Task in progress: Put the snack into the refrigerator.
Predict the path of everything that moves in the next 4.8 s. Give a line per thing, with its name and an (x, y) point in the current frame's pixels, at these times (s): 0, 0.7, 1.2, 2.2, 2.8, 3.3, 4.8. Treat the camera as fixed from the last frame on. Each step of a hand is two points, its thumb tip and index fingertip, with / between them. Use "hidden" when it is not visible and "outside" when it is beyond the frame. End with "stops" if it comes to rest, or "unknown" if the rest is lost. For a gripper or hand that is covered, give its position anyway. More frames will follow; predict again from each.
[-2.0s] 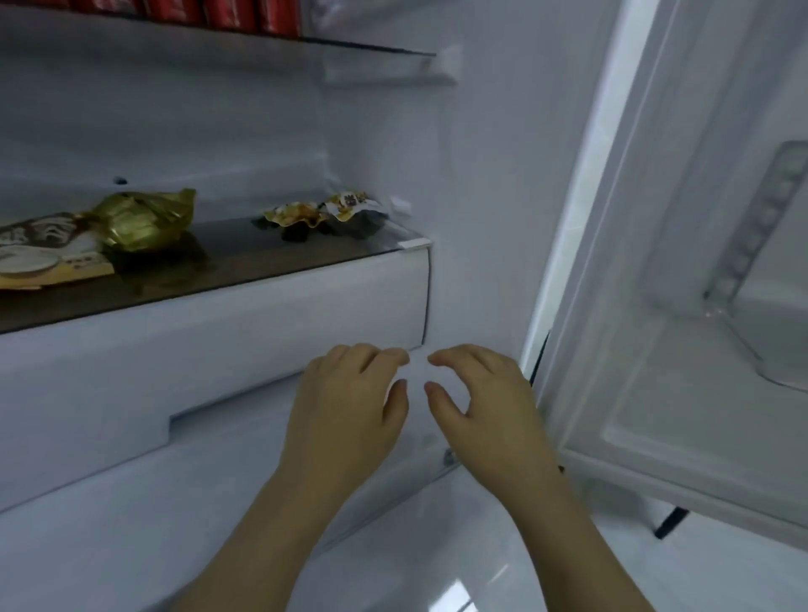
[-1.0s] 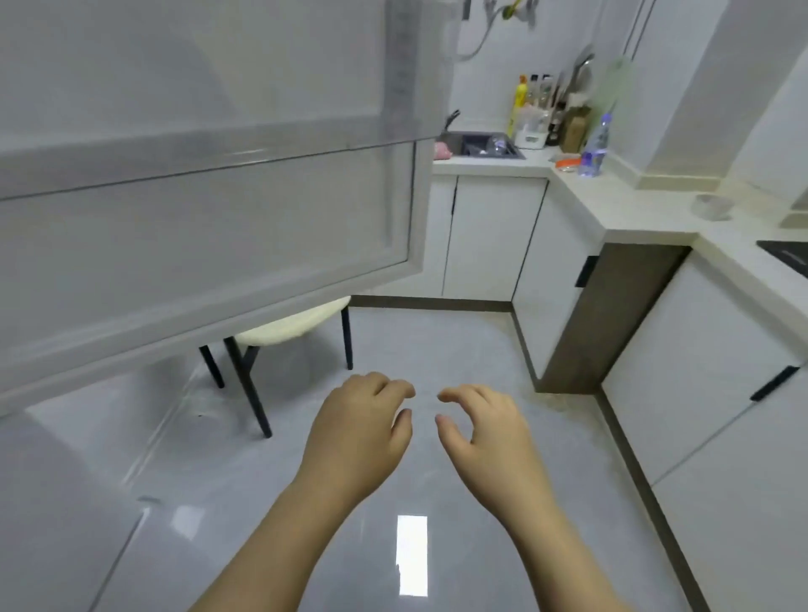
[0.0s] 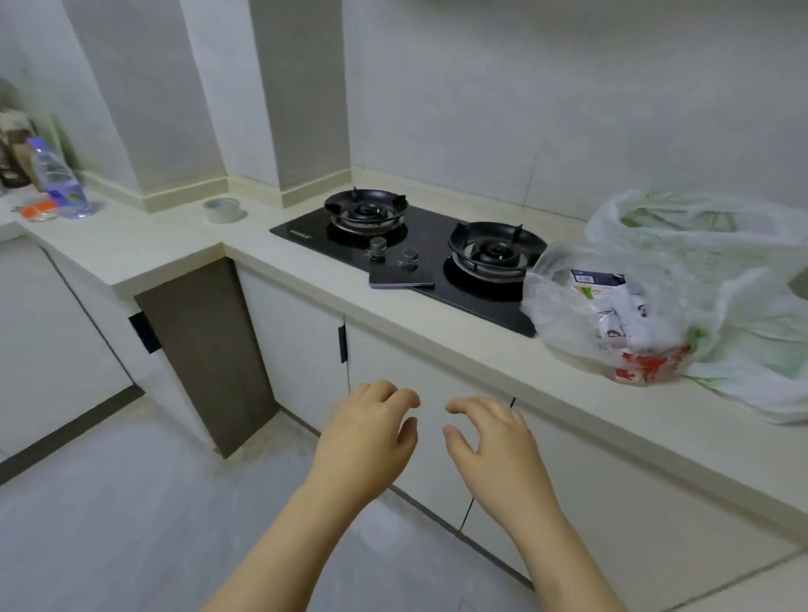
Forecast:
white snack stick packet with red logo: (610, 326) (610, 326) (610, 326) (610, 326) (610, 326) (604, 345) (497, 237)
white snack stick packet with red logo: (631, 317) (631, 317) (631, 317) (631, 317) (631, 317) (631, 317) (551, 237)
left hand: (417, 408)/(421, 388) (529, 319)/(535, 316) (590, 292)/(597, 291) (618, 308)/(610, 301) (588, 319)/(599, 318) (602, 350)/(587, 343) (477, 250)/(473, 253)
right hand: (447, 418)/(441, 393) (558, 334)/(559, 321) (640, 291)/(634, 292) (656, 314)/(645, 286) (620, 339)/(613, 337) (606, 372)/(623, 340) (566, 247)/(559, 254)

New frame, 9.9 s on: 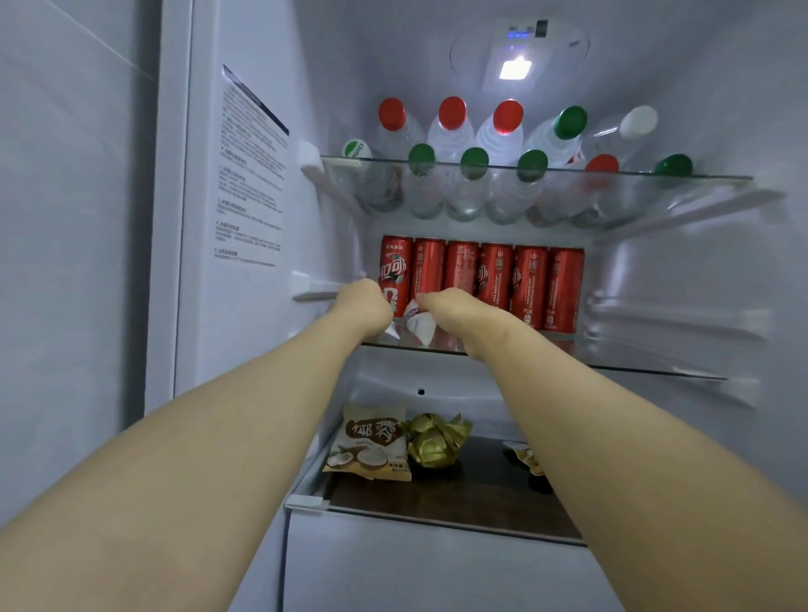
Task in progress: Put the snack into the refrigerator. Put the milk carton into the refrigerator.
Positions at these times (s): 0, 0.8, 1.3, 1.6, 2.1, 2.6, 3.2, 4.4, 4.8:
white snack stick packet with red logo: (389, 328) (410, 335) (402, 344) (402, 344) (402, 344) hidden hidden hidden hidden
left hand: (377, 304)/(379, 303) (409, 313)/(416, 313) (407, 304)/(409, 300) (421, 331)/(426, 327) (510, 588)/(512, 552) outside unknown
right hand: (418, 294)/(418, 308) (454, 313)/(437, 299) (440, 302)/(432, 297) (478, 340)/(470, 322) (556, 595)/(547, 545) outside unknown

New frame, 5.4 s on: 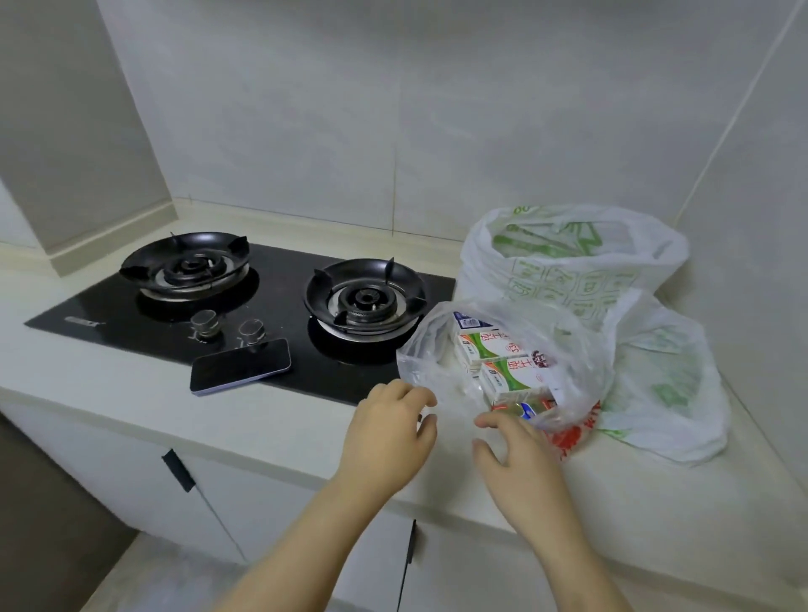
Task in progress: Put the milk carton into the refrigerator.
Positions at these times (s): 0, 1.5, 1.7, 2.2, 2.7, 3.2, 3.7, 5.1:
white and green milk carton: (489, 346) (489, 346) (489, 346) (489, 346) (493, 349) (488, 352) (483, 354) (470, 347)
white and green milk carton: (513, 375) (513, 375) (513, 375) (513, 375) (514, 382) (511, 386) (510, 389) (527, 351)
left hand: (432, 409)/(435, 395) (504, 314)/(512, 307) (509, 329)/(511, 314) (516, 351)/(493, 334) (501, 361)/(471, 332) (495, 372)/(465, 340) (483, 368)/(455, 343) (457, 349)/(472, 314)
right hand: (476, 439)/(471, 417) (542, 336)/(531, 318) (543, 350)/(533, 335) (546, 358)/(531, 355) (515, 387)/(516, 369) (507, 409)/(499, 357) (507, 410)/(499, 360) (509, 366)/(541, 338)

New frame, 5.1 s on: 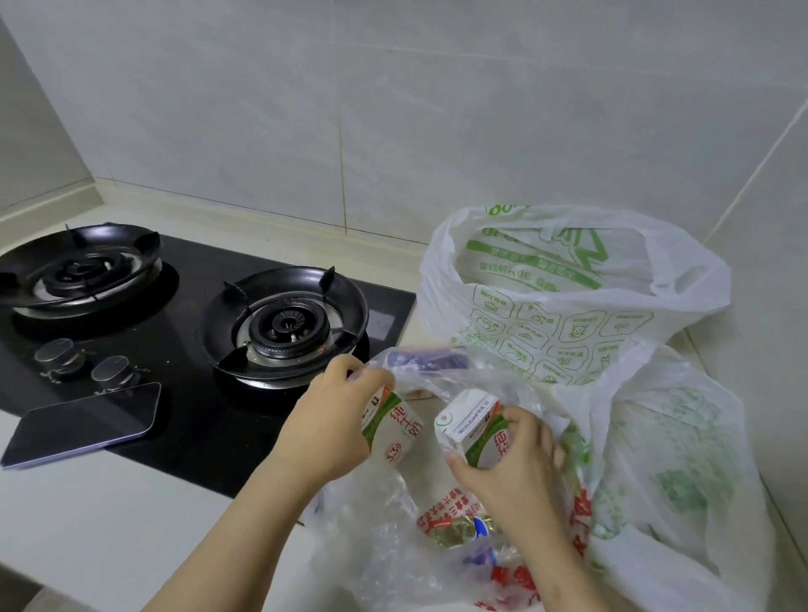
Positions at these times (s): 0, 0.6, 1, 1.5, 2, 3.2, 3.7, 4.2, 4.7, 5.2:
white and green milk carton: (388, 425) (418, 435) (418, 442) (344, 422) outside hidden hidden hidden hidden hidden
white and green milk carton: (475, 429) (478, 438) (481, 468) (427, 425) outside hidden hidden hidden hidden hidden
left hand: (370, 425)/(396, 372) (433, 431)/(435, 384) (425, 448)/(434, 391) (357, 428)/(359, 364) outside unknown
right hand: (443, 454)/(498, 408) (436, 474)/(478, 389) (458, 478)/(465, 413) (402, 448)/(406, 392) outside unknown

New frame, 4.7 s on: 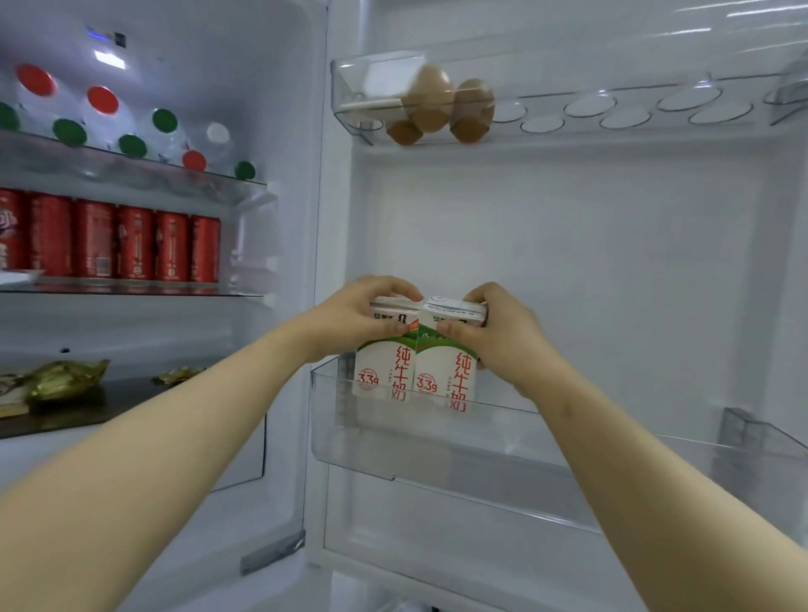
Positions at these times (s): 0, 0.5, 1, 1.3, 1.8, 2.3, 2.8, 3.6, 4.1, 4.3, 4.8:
white and green milk carton: (386, 352) (380, 391) (381, 400) (389, 411) hidden hidden hidden hidden hidden hidden hidden
white and green milk carton: (448, 356) (437, 392) (438, 402) (439, 403) (439, 403) hidden hidden hidden hidden hidden hidden
left hand: (411, 323)/(425, 299) (402, 354)/(420, 335) (419, 358)/(423, 336) (478, 329)/(479, 303) outside unknown
right hand: (437, 319)/(459, 306) (432, 360)/(445, 345) (439, 366)/(437, 336) (502, 325)/(509, 284) outside unknown

